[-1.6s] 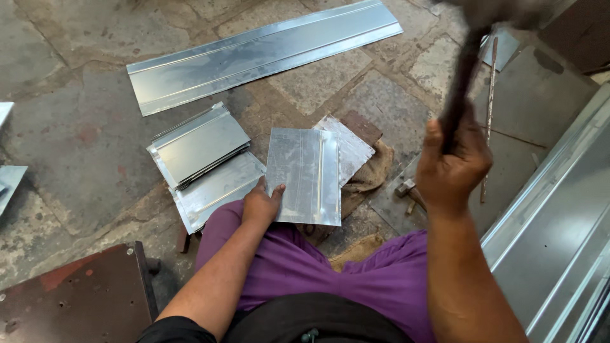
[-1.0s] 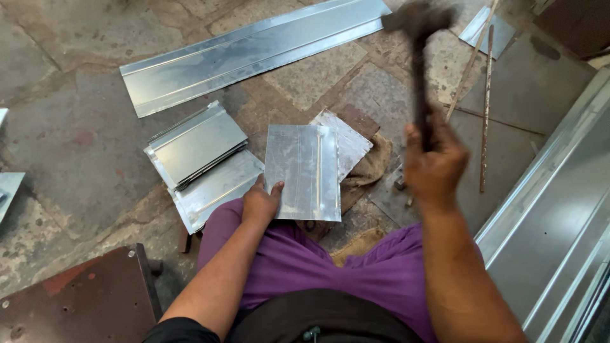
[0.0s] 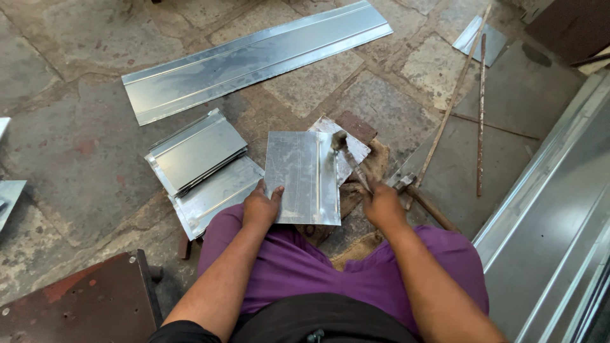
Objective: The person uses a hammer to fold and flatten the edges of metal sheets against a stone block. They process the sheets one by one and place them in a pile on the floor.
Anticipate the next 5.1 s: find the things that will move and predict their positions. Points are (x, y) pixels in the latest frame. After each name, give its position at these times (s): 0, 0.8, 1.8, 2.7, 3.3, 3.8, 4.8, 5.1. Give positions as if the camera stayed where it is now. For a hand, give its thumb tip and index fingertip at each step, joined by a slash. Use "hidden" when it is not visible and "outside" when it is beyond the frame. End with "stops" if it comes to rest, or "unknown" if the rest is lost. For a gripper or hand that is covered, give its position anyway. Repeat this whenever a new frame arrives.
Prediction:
ball-peen hammer: (354, 164) (353, 152) (496, 100) (348, 168) (375, 160) (505, 105) (349, 164) (483, 99)
small rectangular metal sheet: (302, 177) (300, 176) (302, 175) (300, 174) (301, 173) (300, 172) (296, 168) (296, 165)
left hand: (282, 187)/(260, 180) (281, 185)/(261, 176) (280, 187)/(263, 176) (278, 187)/(261, 176) (279, 187)/(263, 175) (278, 190)/(267, 176) (271, 184)/(263, 171) (271, 182)/(256, 170)
right hand: (366, 180)/(371, 165) (358, 165)/(362, 146) (445, 130)/(440, 132) (356, 173)/(364, 156) (367, 169)/(370, 158) (458, 139)/(453, 135) (351, 180)/(359, 164) (440, 137)/(447, 118)

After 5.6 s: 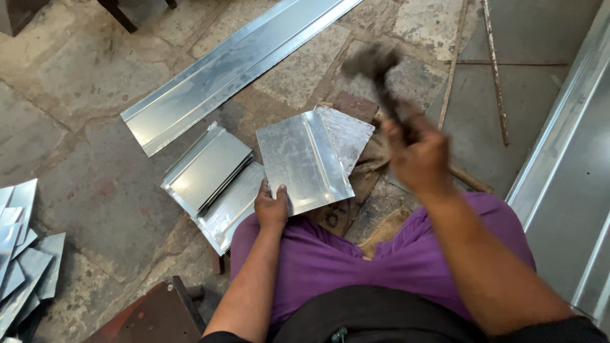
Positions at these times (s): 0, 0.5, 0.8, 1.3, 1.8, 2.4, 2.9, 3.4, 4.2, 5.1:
ball-peen hammer: (386, 95) (353, 153) (429, 79) (372, 123) (350, 159) (351, 165) (412, 128) (414, 80) (431, 121) (349, 171)
small rectangular metal sheet: (303, 162) (301, 161) (302, 161) (299, 162) (298, 160) (297, 159) (296, 158) (293, 157) stops
left hand: (283, 187)/(267, 179) (280, 185)/(263, 175) (281, 186)/(266, 175) (278, 186)/(260, 177) (278, 185)/(260, 176) (279, 185)/(258, 177) (279, 184)/(258, 177) (276, 184)/(255, 179) stops
right hand: (388, 128)/(396, 110) (359, 171)/(367, 157) (413, 128)/(421, 102) (374, 149)/(382, 125) (357, 179)/(359, 160) (356, 176)/(355, 159) (392, 153)/(392, 144) (404, 128)/(410, 109) (405, 151)/(406, 138) (356, 184)/(357, 168)

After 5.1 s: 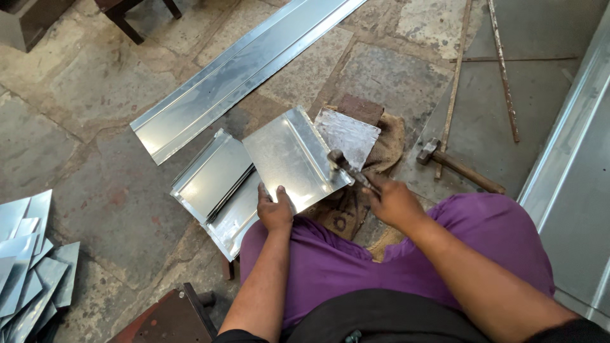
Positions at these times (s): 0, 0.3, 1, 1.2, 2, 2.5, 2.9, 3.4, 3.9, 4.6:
ball-peen hammer: (355, 173) (401, 111) (382, 135) (361, 178) (365, 177) (375, 174) (359, 175) (403, 105) (349, 140) (348, 137)
small rectangular metal sheet: (296, 160) (295, 162) (295, 161) (295, 162) (290, 159) (291, 161) (300, 159) (318, 171) (321, 176) (324, 172)
left hand: (281, 186)/(260, 182) (280, 188)/(260, 185) (281, 187)/(260, 184) (280, 187)/(260, 185) (276, 186)/(255, 185) (279, 186)/(260, 184) (284, 186)/(267, 182) (296, 190)/(281, 181) (296, 193)/(281, 184) (300, 190)/(285, 182)
right hand: (362, 186)/(363, 170) (400, 151)/(402, 134) (389, 173)/(387, 147) (364, 190)/(363, 172) (372, 195)/(374, 177) (382, 196)/(382, 178) (368, 189)/(369, 171) (407, 144)/(411, 123) (363, 162)/(364, 145) (356, 152)/(360, 138)

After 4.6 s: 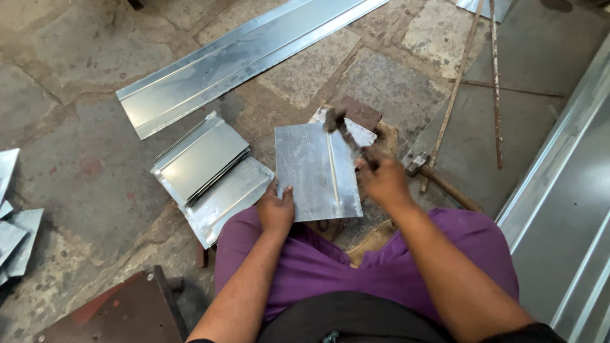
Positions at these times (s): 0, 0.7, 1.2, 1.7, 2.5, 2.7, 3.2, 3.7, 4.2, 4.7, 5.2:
ball-peen hammer: (350, 141) (382, 126) (350, 159) (438, 132) (354, 163) (392, 113) (360, 161) (410, 148) (476, 100) (405, 114) (369, 158)
small rectangular metal sheet: (316, 171) (319, 170) (320, 168) (322, 164) (320, 162) (319, 162) (321, 159) (321, 155) (322, 153) (322, 151) (317, 151)
left hand: (290, 186)/(275, 176) (291, 187)/(275, 176) (298, 189)/(290, 185) (299, 192)/(290, 181) (297, 189)/(290, 180) (297, 188)/(290, 180) (299, 188)/(293, 177) (301, 185)/(297, 177) (305, 188)/(303, 179) (305, 186)/(301, 179) (300, 183)/(297, 178)
right hand: (356, 157)/(361, 144) (383, 152)/(385, 142) (360, 172)/(363, 153) (403, 165)/(406, 151) (363, 179)/(368, 162) (393, 153)/(403, 136) (366, 182)/(373, 166) (390, 173)/(393, 175) (442, 162)/(448, 130) (405, 161)/(408, 151) (378, 185)/(384, 171)

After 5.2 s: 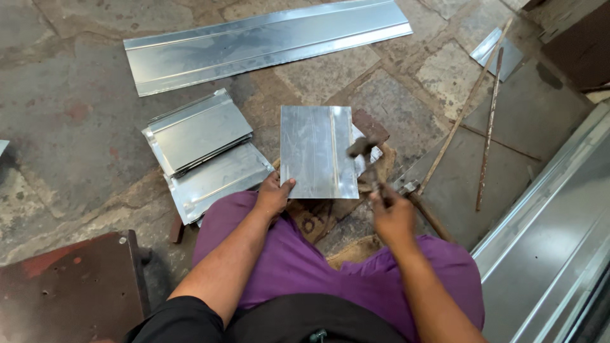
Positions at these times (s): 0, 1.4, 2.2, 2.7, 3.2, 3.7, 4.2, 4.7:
ball-peen hammer: (371, 170) (373, 172) (393, 212) (392, 212) (393, 207) (532, 127) (368, 144) (379, 154)
small rectangular metal sheet: (317, 152) (313, 144) (305, 136) (329, 158) (309, 156) (317, 171) (322, 173) (322, 170)
left hand: (294, 179)/(292, 173) (291, 173)/(287, 165) (283, 162)/(279, 152) (272, 129)/(279, 123) (290, 179)/(279, 179) (295, 185)/(279, 169) stops
right hand: (373, 196)/(381, 184) (376, 204)/(385, 187) (386, 203)/(388, 212) (392, 202)/(391, 211) (386, 204)/(387, 208) (467, 184)/(480, 164) (372, 176)/(382, 158) (373, 179)/(379, 169)

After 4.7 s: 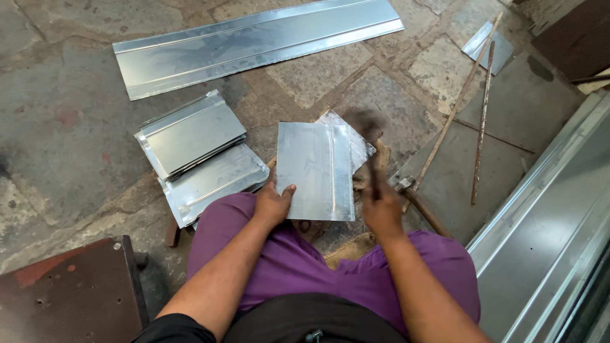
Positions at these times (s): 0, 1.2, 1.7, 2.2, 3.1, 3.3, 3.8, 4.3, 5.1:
ball-peen hammer: (371, 154) (453, 134) (487, 101) (369, 145) (453, 119) (360, 169) (460, 148) (400, 157) (386, 194)
small rectangular metal sheet: (315, 171) (311, 168) (308, 161) (310, 157) (310, 151) (313, 152) (306, 149) (305, 148) (298, 163)
left hand: (293, 186)/(270, 168) (287, 183)/(279, 171) (285, 184)/(277, 172) (289, 179)/(282, 170) (290, 172)/(279, 167) (292, 174)/(280, 167) (287, 173)/(278, 169) (286, 172)/(276, 167) (260, 181)/(262, 188)
right hand: (366, 179)/(371, 169) (408, 174)/(418, 156) (433, 166)/(439, 150) (372, 176)/(383, 163) (415, 173)/(424, 160) (366, 192)/(375, 177) (415, 195)/(421, 183) (393, 201)/(401, 185) (384, 215)/(381, 211)

